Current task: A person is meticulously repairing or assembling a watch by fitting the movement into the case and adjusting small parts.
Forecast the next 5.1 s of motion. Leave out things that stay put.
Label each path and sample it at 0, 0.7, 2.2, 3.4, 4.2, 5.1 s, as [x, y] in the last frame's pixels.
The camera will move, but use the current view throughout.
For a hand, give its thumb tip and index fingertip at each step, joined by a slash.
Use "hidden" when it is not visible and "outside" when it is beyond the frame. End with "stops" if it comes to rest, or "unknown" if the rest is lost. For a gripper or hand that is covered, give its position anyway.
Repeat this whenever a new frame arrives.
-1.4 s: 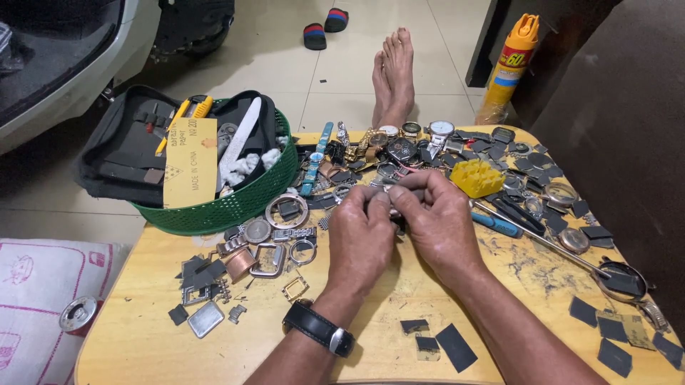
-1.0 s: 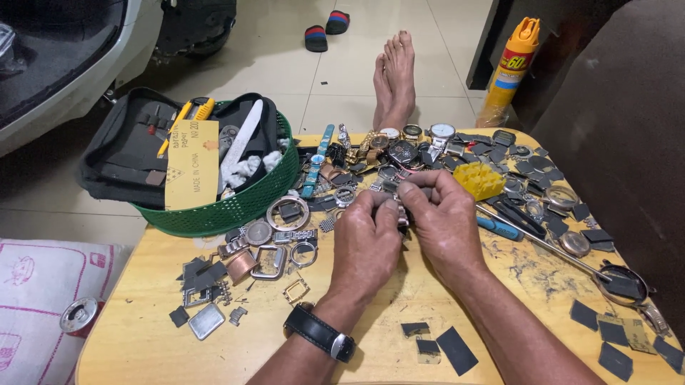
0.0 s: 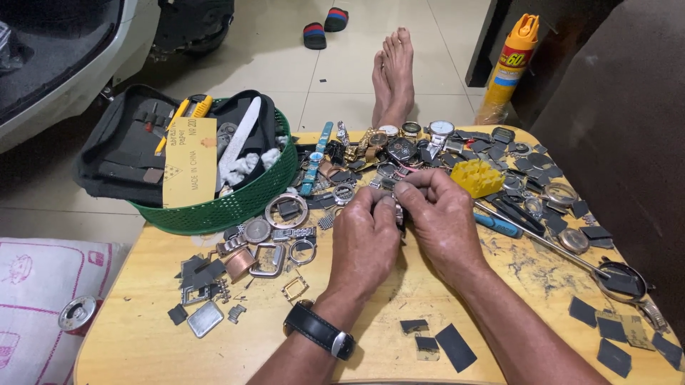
left hand: [385, 202]/[397, 204] [380, 196]/[394, 202] [373, 197]/[385, 197] [380, 201]/[390, 203] stops

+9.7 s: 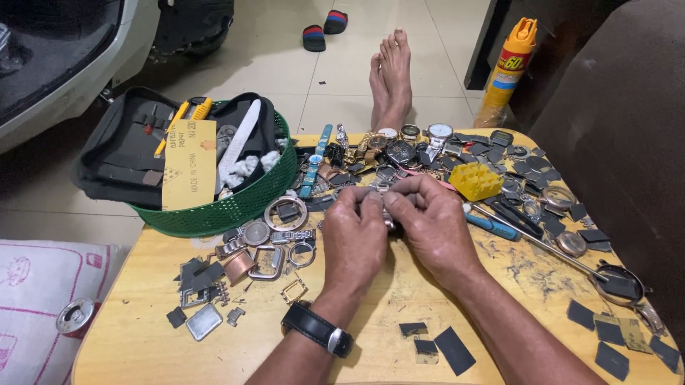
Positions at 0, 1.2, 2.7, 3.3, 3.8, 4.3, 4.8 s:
left hand: [368, 201]/[380, 197] [373, 202]/[383, 198] [369, 202]/[379, 196] [370, 198]/[355, 177] [383, 202]/[373, 167] [390, 199]/[404, 199] [385, 201]/[394, 209]
right hand: [384, 196]/[387, 189] [385, 194]/[389, 186] [386, 197]/[389, 193] [379, 196]/[384, 187] [388, 190]/[392, 177] [399, 194]/[400, 174] [397, 186]/[401, 179]

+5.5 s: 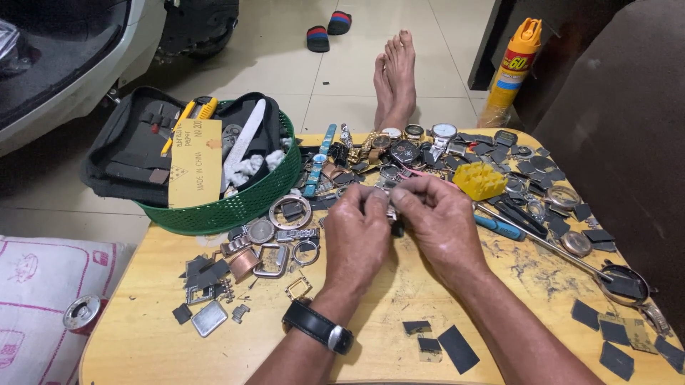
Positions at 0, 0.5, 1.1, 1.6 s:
right hand: [392, 190]/[396, 183] [395, 192]/[399, 182] [390, 196]/[393, 187] [391, 211]/[395, 197]

